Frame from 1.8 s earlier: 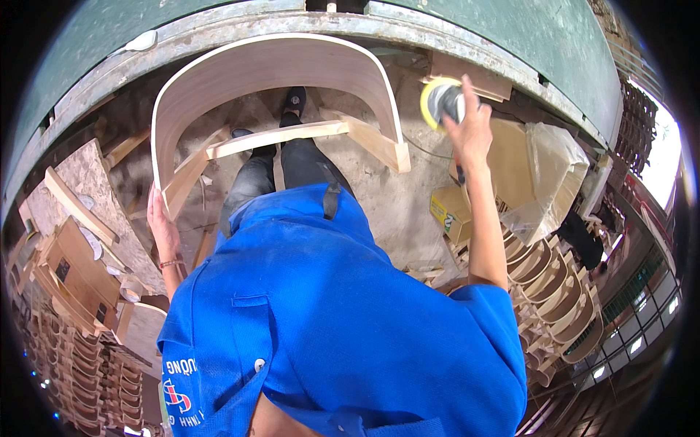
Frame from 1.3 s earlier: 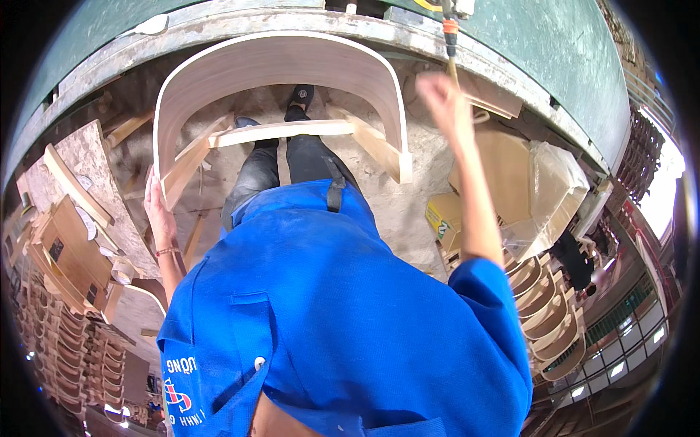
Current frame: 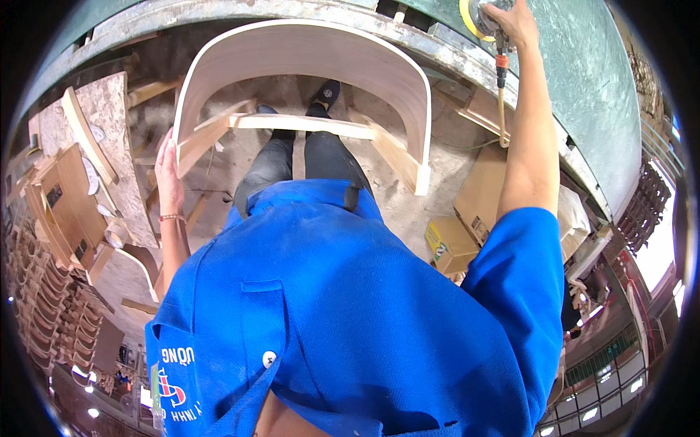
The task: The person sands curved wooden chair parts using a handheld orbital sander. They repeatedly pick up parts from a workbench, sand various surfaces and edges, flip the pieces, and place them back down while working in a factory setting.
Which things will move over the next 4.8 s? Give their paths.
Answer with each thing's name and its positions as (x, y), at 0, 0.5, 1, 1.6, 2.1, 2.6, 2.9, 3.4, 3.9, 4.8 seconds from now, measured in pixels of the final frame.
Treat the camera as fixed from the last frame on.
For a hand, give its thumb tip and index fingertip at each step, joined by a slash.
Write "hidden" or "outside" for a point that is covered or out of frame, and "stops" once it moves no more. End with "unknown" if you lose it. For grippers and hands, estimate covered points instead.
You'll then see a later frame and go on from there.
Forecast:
curved wooden chair back frame: (304, 52) (308, 51) (311, 54) (309, 55) (308, 53) (310, 54) (302, 51) (277, 52) (280, 47) (325, 52)
orbital sander with yellow pad: (487, 15) (442, 152) (439, 187) (442, 188) (443, 186) (461, 189) (430, 191) (435, 88) outside outside
left hand: (171, 143)/(171, 129) (173, 137)/(176, 125) (171, 139)/(176, 126) (172, 139)/(176, 125) (170, 138)/(175, 125) (173, 137)/(177, 123) (174, 140)/(176, 126) (182, 146)/(180, 128) (186, 134)/(176, 122) (174, 135)/(178, 123)
right hand: (492, 8)/outside (447, 167)/(469, 131) (441, 199)/(464, 172) (443, 199)/(466, 171) (445, 198)/(468, 169) (461, 200)/(485, 176) (433, 206)/(454, 178) (436, 101)/(468, 64) outside (466, 131)/(461, 124)

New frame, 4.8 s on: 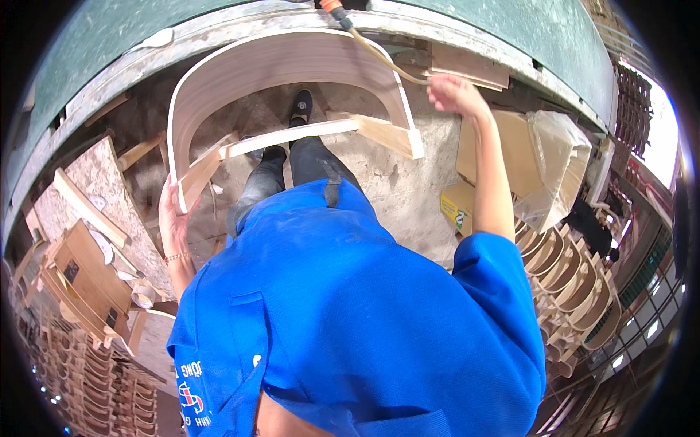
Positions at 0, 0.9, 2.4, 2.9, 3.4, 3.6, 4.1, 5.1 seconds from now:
curved wooden chair back frame: (282, 63) (284, 63) (272, 75) (275, 97) (273, 99) (272, 92) (281, 48) (192, 106)
slightly curved wooden stick: (90, 210) (90, 210) (90, 210) (90, 210) (90, 210) (90, 210) (90, 210) (274, 29)
left hand: (171, 183)/(171, 173) (171, 186)/(169, 175) (185, 163)/(190, 151) (192, 186)/(194, 173) (190, 181)/(193, 167) (189, 176)/(193, 164) (127, 201)/(118, 204) (137, 254)/(131, 249)
right hand: (433, 82)/(427, 79) (422, 137)/(414, 138) (418, 103)/(413, 109) (415, 114)/(407, 122) (414, 107)/(409, 114) (414, 103)/(407, 112) (412, 86)/(415, 82) (220, 75)/(228, 45)

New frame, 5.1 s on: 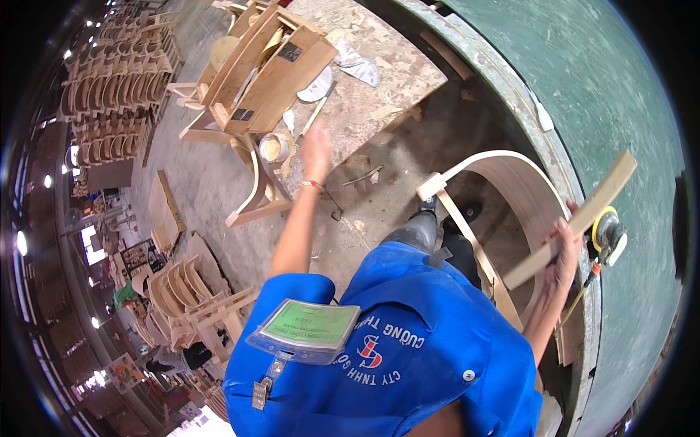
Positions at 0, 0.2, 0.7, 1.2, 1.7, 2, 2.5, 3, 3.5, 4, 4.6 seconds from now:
slightly curved wooden stick: (575, 222) (581, 275) (513, 194) (528, 212) (548, 238) (555, 270) (549, 286) (519, 254) (493, 172) (522, 399) (524, 406)
thin chisel with taped handle: (316, 111) (313, 110) (470, 222) (485, 237) (457, 120) (480, 139) (484, 147) (480, 149) (475, 135) (561, 285) (555, 310)
left hand: (328, 133)/(328, 124) (301, 125)/(300, 120) (452, 225)/(453, 218) (428, 197)/(441, 183) (450, 148)/(461, 145) (461, 162)/(471, 163) (461, 166)/(470, 170) (457, 168)/(466, 171) (455, 160)/(463, 161) (539, 305)/(544, 300) (537, 320)/(542, 317)
right hand: (560, 219)/(566, 201) (575, 268)/(582, 255) (496, 245)/(489, 197) (497, 252)/(500, 221) (517, 256)/(532, 226) (530, 277)/(543, 252) (524, 288)/(539, 270) (494, 298)/(533, 271) (495, 258)/(531, 228) (513, 400)/(532, 410) (518, 411)/(534, 415)

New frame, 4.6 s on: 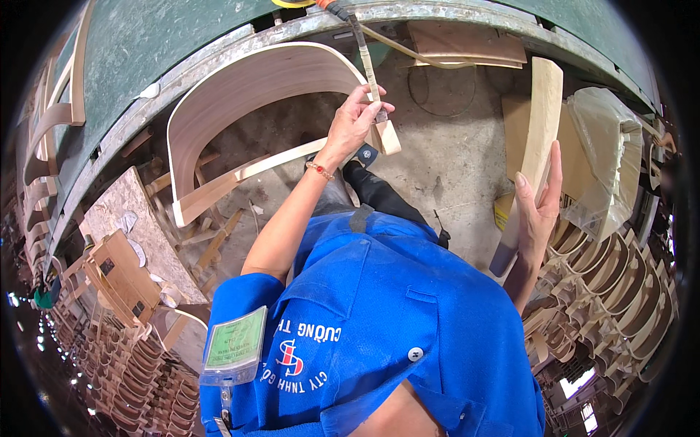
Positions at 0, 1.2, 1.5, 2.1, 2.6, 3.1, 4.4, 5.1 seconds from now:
curved wooden chair back frame: (262, 82) (262, 82) (262, 82) (262, 82) (262, 82) (262, 82) (301, 104) (478, 242)
slightly curved wooden stick: (537, 153) (492, 94) (464, 80) (522, 88) (542, 88) (506, 85) outside outside
thin chisel with taped handle: (370, 72) (376, 73) (380, 74) (366, 70) (380, 75) (358, 75) (142, 51) (142, 51)
left hand: (379, 102)/(383, 92) (381, 108)/(384, 97) (383, 108)/(387, 98) (379, 106)/(382, 96) (382, 110)/(386, 101) (377, 101)/(381, 94) (197, 163)/(204, 168) (407, 201)/(470, 111)
right hand: (520, 176)/(553, 144) (493, 153)/(512, 89) (461, 100)/(455, 37) (484, 96)/(522, 14) (511, 95)/(530, 31) (491, 76)/(495, 25) (387, 148)/(384, 143) (449, 404)/(456, 393)

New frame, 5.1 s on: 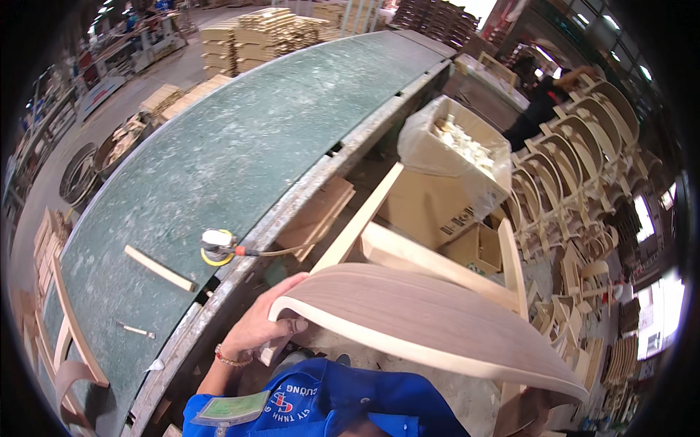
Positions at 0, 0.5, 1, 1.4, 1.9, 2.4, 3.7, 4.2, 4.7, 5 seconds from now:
curved wooden chair back frame: (421, 311) (272, 208) (288, 69) (214, 127) stops
orbital sander with yellow pad: (219, 246) (219, 246) (219, 246) (219, 246) (218, 248) (233, 239) (159, 304) (163, 306) (168, 299) (167, 298)
slightly curved wooden stick: (160, 268) (160, 268) (160, 268) (160, 268) (140, 289) (114, 311) (103, 314) stops
thin chisel with taped handle: (136, 329) (136, 329) (136, 329) (136, 329) (136, 329) (121, 324) (132, 327) stops
left hand: (306, 329)/(306, 278) (165, 304)/(161, 272) (266, 94)/(237, 96) (203, 175)/(188, 167) (156, 318)/(135, 326) (131, 328)/(122, 328) (89, 353)/(91, 350) unknown
right hand: (536, 391)/(536, 382) (444, 223)/(440, 211) (352, 109)/(353, 92) (283, 206)/(273, 199) (225, 256)/(209, 242) (231, 243)/(213, 214) (160, 307)/(153, 282) (167, 307)/(156, 280) (171, 299)/(159, 273) (170, 298)/(158, 273)

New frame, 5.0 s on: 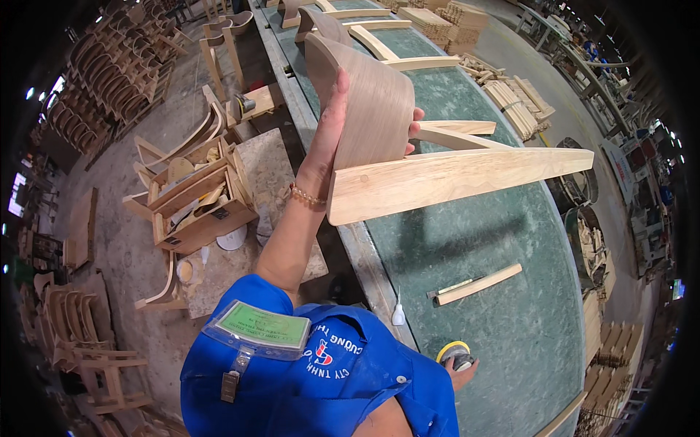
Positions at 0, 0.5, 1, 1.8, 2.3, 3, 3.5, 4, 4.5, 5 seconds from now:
orbital sander with yellow pad: (456, 357) (456, 358) (464, 365) (464, 365) (464, 365) (468, 303) (448, 291) (442, 297) (452, 264) (473, 226)
curved wooden chair back frame: (374, 109) (376, 111) (472, 166) (457, 208) (465, 171) (441, 175) (441, 164) (441, 161) (441, 158) (428, 137)
left hand: (336, 70)/(402, 89) (334, 72)/(403, 89) (443, 172)/(487, 187) (377, 150)/(363, 122) (421, 141)/(467, 168) (404, 136)/(457, 158) (409, 130)/(462, 150) (407, 125)/(460, 147) (408, 127)/(464, 153) (404, 131)/(465, 150)
right hand: (454, 359)/(480, 358) (454, 360)/(480, 359) (444, 293)/(455, 267) (456, 319)/(447, 296) (466, 301)/(483, 291) (456, 317)/(499, 296) (439, 312)/(462, 268) (434, 320)/(453, 277) (441, 281)/(474, 235) (457, 230)/(497, 176)

